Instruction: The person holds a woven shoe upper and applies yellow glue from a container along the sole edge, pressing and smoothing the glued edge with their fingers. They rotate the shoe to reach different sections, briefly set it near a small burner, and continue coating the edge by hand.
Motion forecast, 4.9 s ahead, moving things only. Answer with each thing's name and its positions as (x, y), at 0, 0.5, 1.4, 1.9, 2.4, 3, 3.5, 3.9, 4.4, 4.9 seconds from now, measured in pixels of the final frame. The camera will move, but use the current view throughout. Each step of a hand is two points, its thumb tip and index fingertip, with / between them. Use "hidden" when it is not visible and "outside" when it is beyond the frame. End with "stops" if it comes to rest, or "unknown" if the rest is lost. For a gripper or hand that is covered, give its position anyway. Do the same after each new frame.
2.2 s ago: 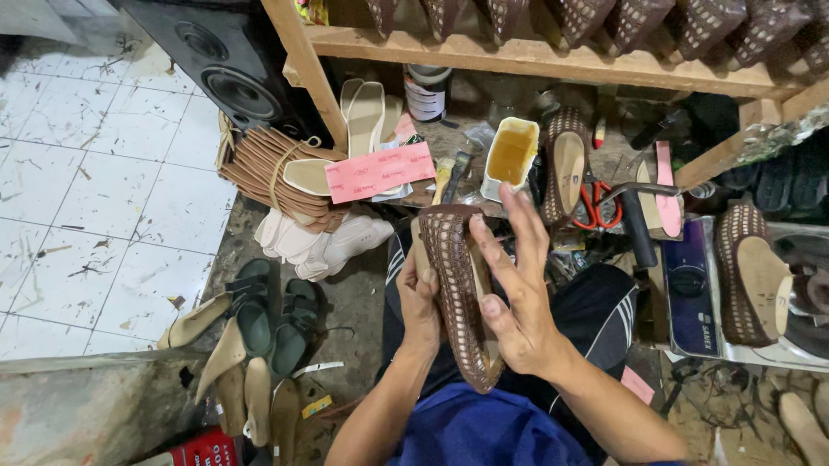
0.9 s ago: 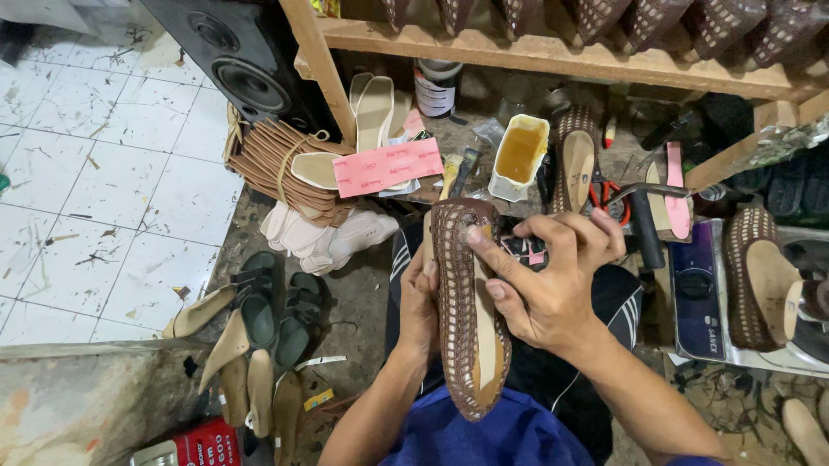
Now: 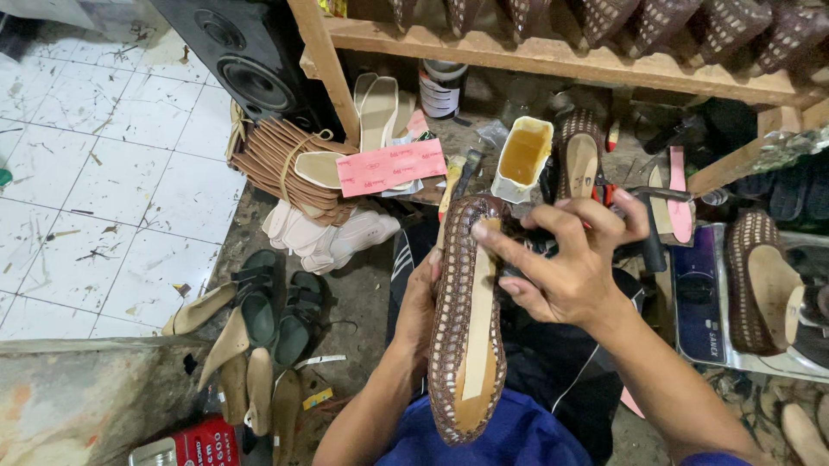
brown woven shoe on a last: (468, 317) (470, 320) (471, 321) (471, 322) (473, 321) (475, 319) (474, 317) (457, 310) stops
left hand: (433, 258)/(474, 242) (440, 255)/(470, 233) (440, 254)/(472, 236) (443, 255)/(470, 235) (446, 260)/(472, 236) (445, 265)/(467, 238) (447, 264)/(465, 235) (422, 258)/(473, 246) (407, 278)/(471, 240) (419, 277)/(473, 226)
right hand: (500, 283)/(483, 229) (505, 290)/(486, 241) (495, 318)/(480, 285) (508, 305)/(484, 270) (515, 280)/(494, 247) (516, 280)/(494, 245) (525, 263)/(510, 225) (584, 315)/(538, 273) (498, 299)/(486, 252) (505, 303)/(482, 264)

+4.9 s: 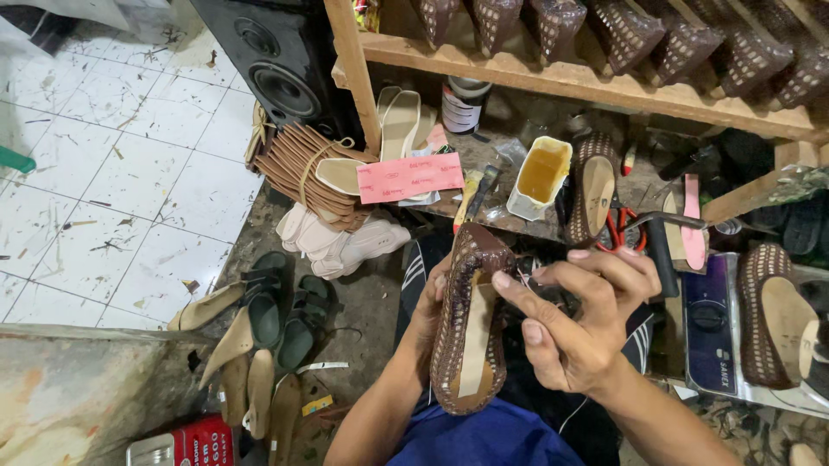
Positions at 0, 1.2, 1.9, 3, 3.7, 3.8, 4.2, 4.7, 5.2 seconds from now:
brown woven shoe on a last: (470, 320) (467, 310) (472, 311) (476, 326) (478, 322) (477, 323) (477, 322) (450, 309) (450, 306)
left hand: (437, 285)/(490, 239) (436, 286)/(446, 242) (444, 291)/(443, 240) (450, 279)/(464, 241) (447, 278)/(461, 241) (448, 276)/(460, 242) (447, 275)/(460, 243) (410, 283)/(434, 253) (408, 285)/(428, 245)
right hand: (523, 316)/(502, 276) (547, 253)/(534, 222) (510, 280)/(502, 222) (518, 299)/(501, 251) (514, 318)/(497, 278) (513, 327)/(493, 290) (508, 315)/(492, 278) (557, 203)/(538, 178) (555, 216)/(541, 206)

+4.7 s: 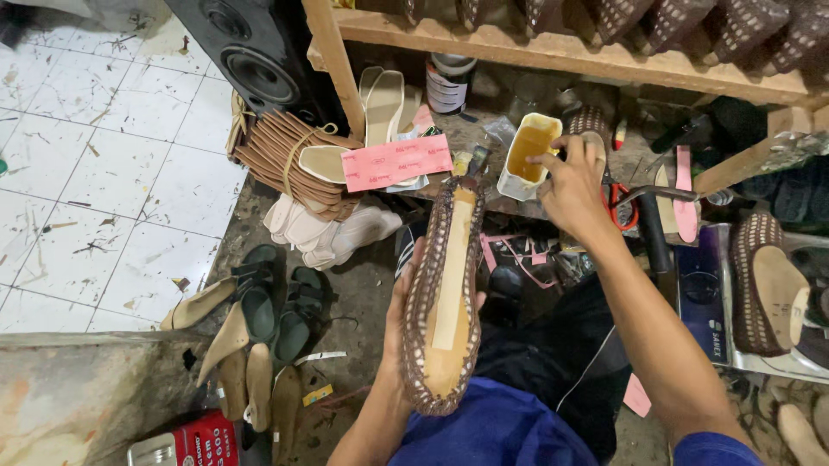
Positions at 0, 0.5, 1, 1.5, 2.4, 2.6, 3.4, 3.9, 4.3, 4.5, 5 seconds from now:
brown woven shoe on a last: (444, 295) (444, 293) (471, 285) (481, 291) (491, 282) (493, 282) (451, 275) (469, 268) (484, 265) (492, 269) (498, 266)
left hand: (402, 271)/(425, 240) (400, 275)/(419, 232) (438, 274)/(445, 226) (447, 279)/(458, 228) (458, 265)/(468, 219) (461, 263)/(468, 214) (409, 258)/(437, 226) (430, 270)/(442, 222) (446, 271)/(461, 219) (452, 270)/(468, 218) (461, 263)/(477, 215)
right hand: (548, 181)/(529, 157) (547, 196)/(532, 186) (495, 294)/(481, 230) (518, 291)/(500, 243) (519, 330)/(496, 284) (523, 340)/(494, 295) (550, 183)/(532, 157) (544, 229)/(532, 212) (520, 303)/(499, 250) (524, 292)/(506, 239) (535, 305)/(510, 253)

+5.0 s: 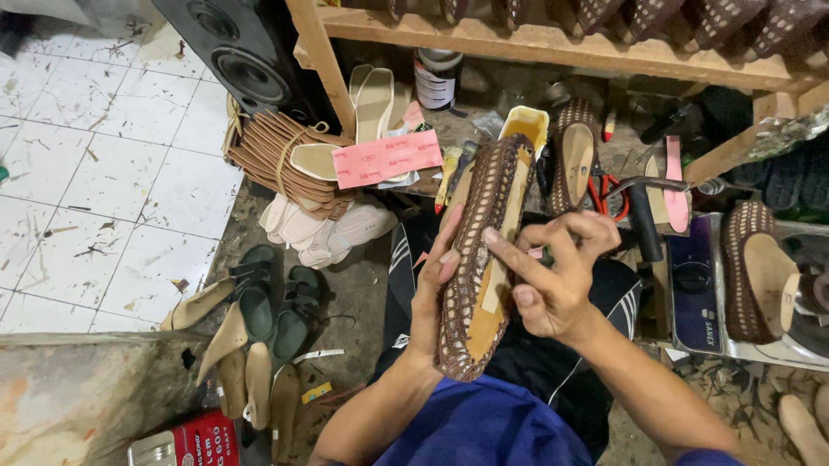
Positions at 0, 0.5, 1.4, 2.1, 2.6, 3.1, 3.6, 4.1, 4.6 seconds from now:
brown woven shoe on a last: (483, 256) (484, 254) (485, 256) (487, 256) (486, 255) (485, 253) (480, 253) (479, 256) (483, 237)
left hand: (445, 253)/(463, 207) (451, 247)/(463, 201) (454, 239)/(475, 199) (457, 239)/(482, 198) (456, 241)/(475, 199) (455, 245)/(467, 200) (453, 250)/(461, 202) (452, 246)/(459, 204) (493, 299)/(449, 223)
right hand: (517, 293)/(494, 242) (528, 299)/(496, 250) (506, 339)/(479, 294) (504, 340)/(477, 306) (508, 314)/(481, 282) (513, 297)/(490, 266) (513, 291)/(490, 261) (536, 236)/(512, 218) (625, 185)/(580, 164)

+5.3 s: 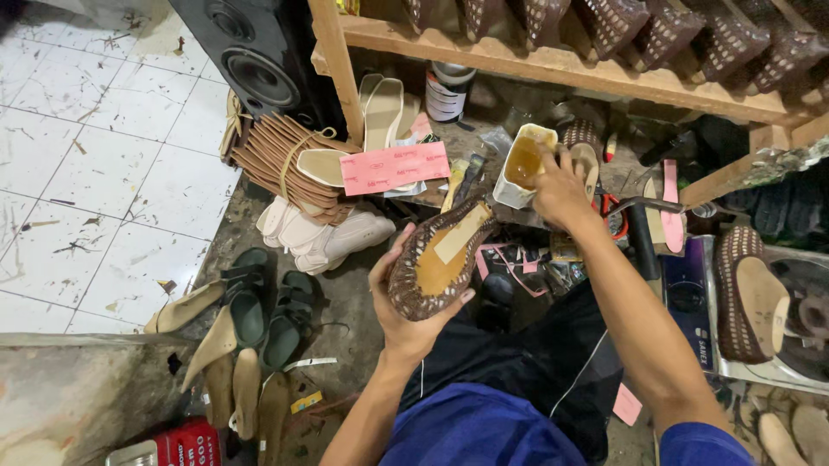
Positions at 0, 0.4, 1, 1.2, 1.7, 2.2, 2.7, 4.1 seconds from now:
brown woven shoe on a last: (439, 259) (469, 249) (485, 251) (487, 255) (494, 258) (498, 262) (500, 263) (506, 284)
left hand: (471, 297)/(402, 249) (500, 294)/(444, 257) (503, 299)/(463, 263) (506, 294)/(466, 258) (513, 301)/(472, 257) (516, 305)/(476, 257) (518, 304)/(478, 257) (517, 330)/(484, 247)
right hand: (546, 200)/(521, 185) (537, 254)/(520, 227) (541, 313)/(499, 258) (540, 320)/(497, 269) (544, 325)/(499, 279) (544, 334)/(499, 286) (538, 327)/(499, 279) (523, 321)/(499, 283)

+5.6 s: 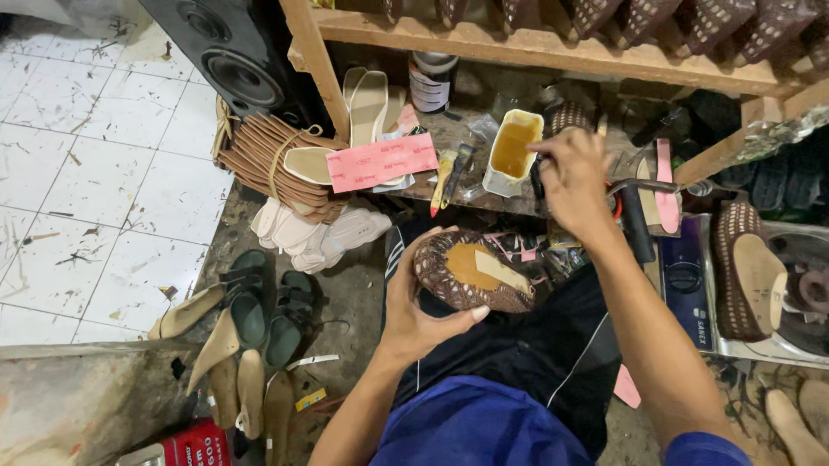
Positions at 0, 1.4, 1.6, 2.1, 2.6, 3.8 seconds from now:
brown woven shoe on a last: (473, 272) (486, 271) (489, 274) (491, 290) (484, 303) (474, 323)
left hand: (483, 313)/(441, 231) (498, 314)/(454, 228) (501, 320)/(455, 228) (501, 326)/(464, 229) (486, 318)/(454, 224) (458, 294)/(456, 222)
right hand: (546, 167)/(531, 151) (523, 290)/(484, 248) (519, 303)/(481, 259) (522, 298)/(485, 259) (518, 283)/(487, 232) (508, 283)/(484, 240)

